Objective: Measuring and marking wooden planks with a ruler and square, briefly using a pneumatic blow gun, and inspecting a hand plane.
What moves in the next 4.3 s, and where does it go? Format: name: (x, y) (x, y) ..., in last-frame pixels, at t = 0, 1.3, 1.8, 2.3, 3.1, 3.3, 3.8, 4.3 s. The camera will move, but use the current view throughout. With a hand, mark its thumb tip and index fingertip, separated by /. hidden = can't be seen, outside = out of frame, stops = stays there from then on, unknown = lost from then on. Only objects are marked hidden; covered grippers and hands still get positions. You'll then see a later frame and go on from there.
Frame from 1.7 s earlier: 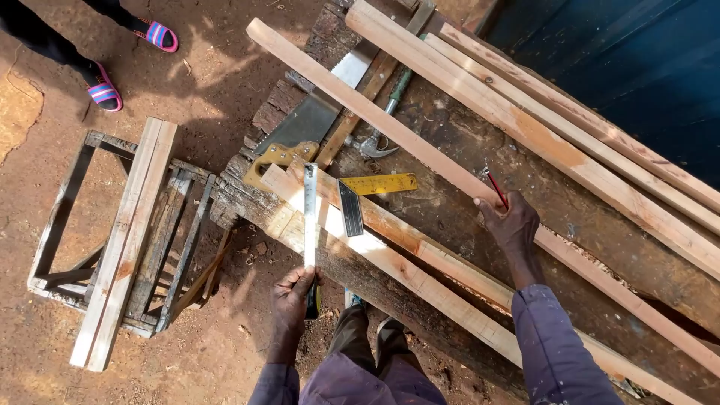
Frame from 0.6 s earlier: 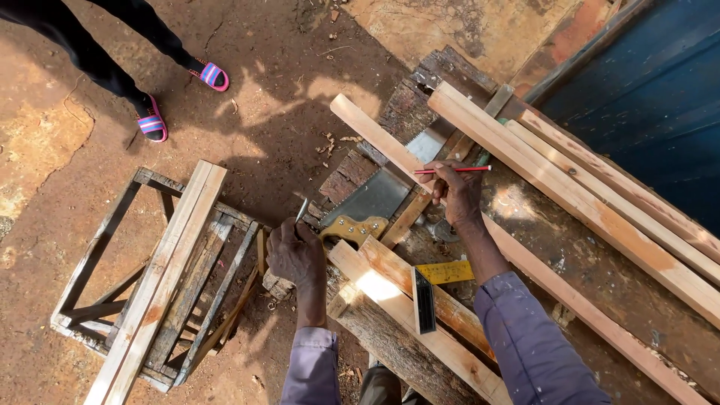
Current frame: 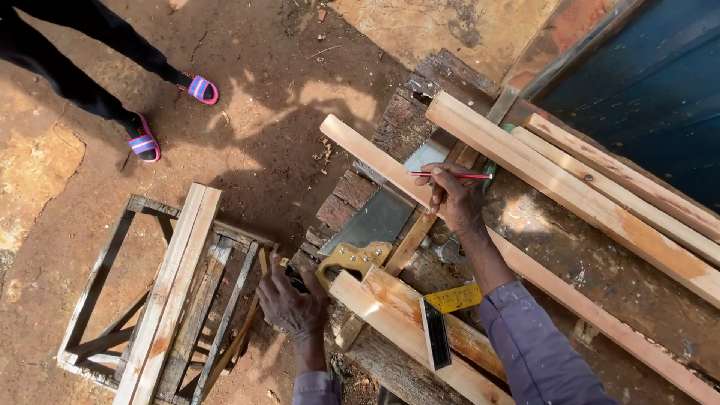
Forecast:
red pencil: (452, 175) (389, 158) (303, 163) (376, 214) (516, 314) (500, 275) (471, 217) (390, 197)
black tape measure: (295, 281) (287, 270) (285, 267) (350, 214) hidden hidden hidden hidden
left hand: (299, 267)/(277, 255) (290, 259)/(266, 249) (291, 254)/(273, 246) (373, 211)/(360, 191) (434, 258)/(433, 215) (430, 244)/(414, 198) (423, 245)/(410, 199) (403, 251)/(396, 215)
right hand: (437, 171)/(421, 170) (401, 150)/(356, 146) (312, 162)/(287, 155) (508, 251)/(480, 231) (493, 275)/(466, 253) (522, 258)/(472, 247) (457, 202)/(455, 193) (385, 191)/(387, 174)

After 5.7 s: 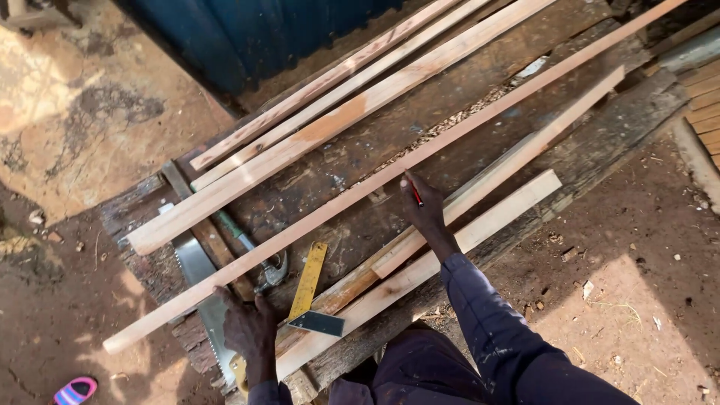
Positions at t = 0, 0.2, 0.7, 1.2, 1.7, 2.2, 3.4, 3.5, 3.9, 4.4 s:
red pencil: (414, 192) (448, 182) (520, 112) (589, 68) (579, 72) (566, 82) (602, 59) (601, 57) (613, 54) hidden
right hand: (404, 183)/(405, 170) (438, 171)/(437, 155) (513, 104)/(506, 95) (584, 57)/(580, 52) (576, 62)/(585, 49) (560, 72)/(577, 54) (597, 50)/(612, 34) (598, 50)/(612, 34) (603, 46)/(618, 36) (621, 35)/(626, 36)

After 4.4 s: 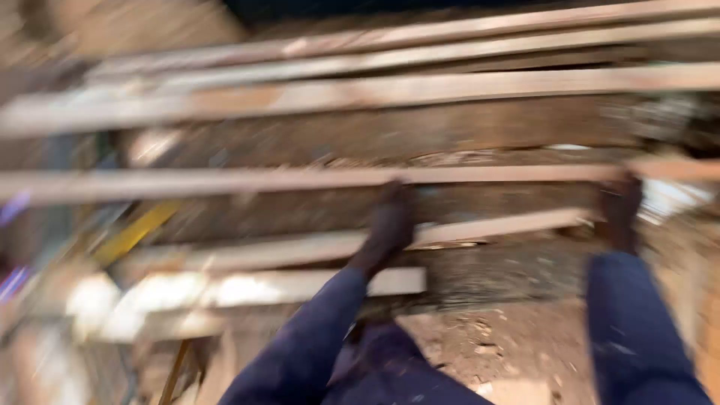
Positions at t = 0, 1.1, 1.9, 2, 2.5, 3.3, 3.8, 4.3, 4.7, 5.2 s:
red pencil: hidden (539, 189) (217, 299) (221, 293) (219, 291) (392, 251) (384, 245) (387, 245) (386, 244) (399, 239)
black tape measure: hidden hidden hidden hidden hidden (241, 265) (251, 252) (253, 251) (259, 248) (259, 246)
left hand: (408, 217)/(405, 186) (412, 214)/(409, 194) (179, 301)/(219, 277) (182, 299)/(211, 274) (282, 305)/(266, 269) (260, 271)/(257, 251) (258, 251)/(258, 249) (263, 252)/(257, 250) (267, 254)/(262, 249) (266, 254)/(262, 247)
right hand: (632, 169)/(636, 173) (520, 177)/(532, 166) (203, 300)/(200, 266) (209, 293)/(211, 261) (208, 293)/(209, 271) (358, 248)/(366, 236) (363, 236)/(365, 230) (368, 232)/(370, 230) (366, 233)/(369, 231) (378, 227)/(384, 218)

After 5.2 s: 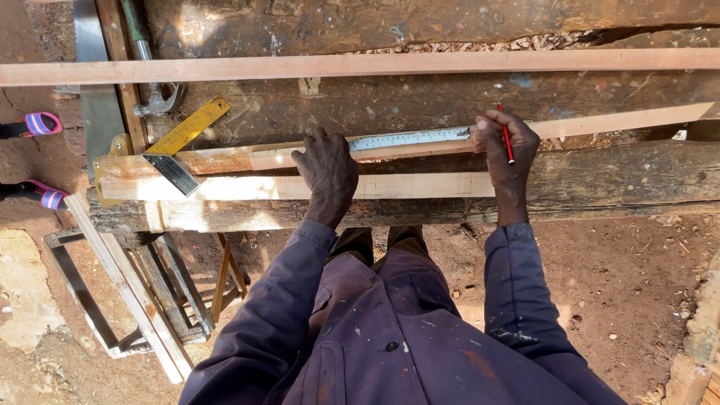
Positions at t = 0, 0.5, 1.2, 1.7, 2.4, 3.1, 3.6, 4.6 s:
red pencil: (506, 135) (531, 128) (514, 132) (512, 130) (527, 139) (507, 177) (409, 179) (384, 166)
black tape measure: (332, 151) (330, 151) (327, 152) (325, 151) (329, 142) (243, 113) stops
yellow and black try square: (177, 141) (177, 141) (177, 141) (177, 141) (177, 141) (167, 155) (120, 144) (354, 141)
left hand: (342, 159)/(337, 151) (342, 154)/(337, 151) (347, 150)/(336, 148) (348, 149)/(336, 147) (345, 136)/(340, 148) (214, 102)/(199, 103) (105, 144)/(104, 155) (342, 185)/(349, 152)
right hand: (482, 122)/(487, 112) (500, 122)/(498, 120) (482, 136)/(481, 134) (482, 136)/(480, 133) (493, 148)/(492, 149) (476, 175)/(474, 176) (387, 177)/(381, 189) (362, 169)/(361, 168)

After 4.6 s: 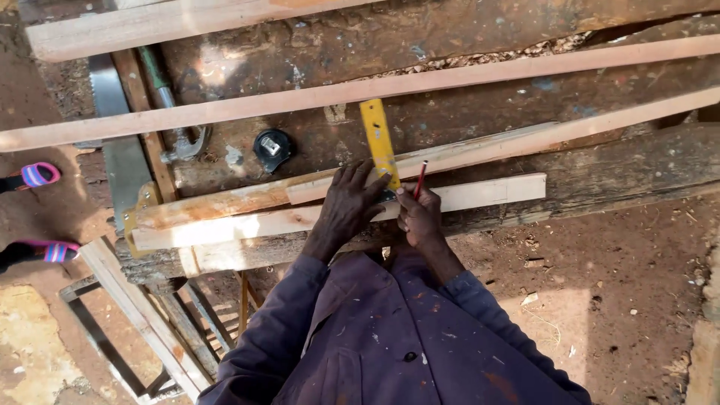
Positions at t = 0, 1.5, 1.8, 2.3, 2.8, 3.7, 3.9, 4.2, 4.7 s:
red pencil: (420, 182) (468, 213) (495, 220) (568, 206) (575, 181) (543, 169) (571, 179) (557, 185) (550, 170)
yellow and black try square: (384, 161) (385, 158) (434, 149) (489, 136) stops
left hand: (382, 207)/(388, 174) (383, 202)/(391, 175) (435, 190)/(441, 164) (487, 177)/(498, 151) stops
right hand: (398, 188)/(396, 186) (445, 211)/(436, 205) (481, 213)/(472, 203) (553, 195)/(547, 186) (560, 170)/(554, 162) (526, 159)/(517, 155) (553, 166)/(538, 172) (552, 166)/(532, 169) (533, 163)/(533, 155)

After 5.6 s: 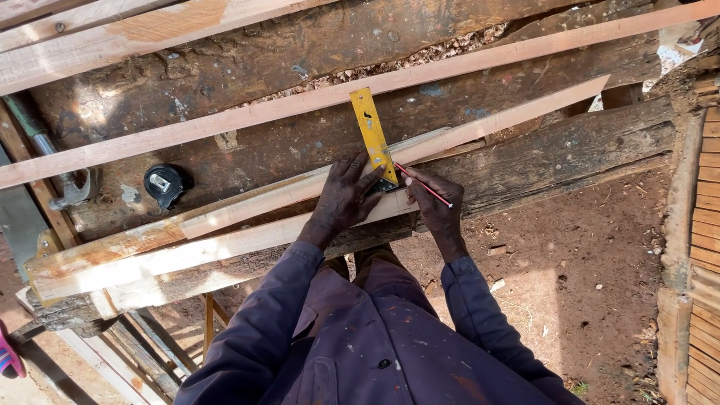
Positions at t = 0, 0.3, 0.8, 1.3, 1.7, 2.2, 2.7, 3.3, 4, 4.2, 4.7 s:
red pencil: (424, 186) (420, 185) (423, 189) (431, 182) (421, 180) (435, 101) (458, 89) (459, 90) (441, 78) (449, 89) (491, 114)
yellow and black try square: (378, 151) (376, 150) (378, 149) (372, 154) (378, 147) (396, 75) (399, 63) stops
left hand: (381, 192)/(384, 167) (380, 192)/(384, 167) (382, 192)/(385, 166) (381, 194)/(372, 174) (344, 185)/(328, 164) (378, 126)/(364, 84) (393, 114)/(403, 75) stops
right hand: (407, 179)/(408, 170) (406, 179)/(406, 170) (407, 181)/(404, 173) (419, 176)/(405, 198) (395, 182)/(392, 177) (409, 103)/(406, 103) (441, 86)/(433, 94) (446, 75)/(440, 72) (429, 68)/(423, 64) (437, 86)/(430, 84) (475, 102)/(467, 98)

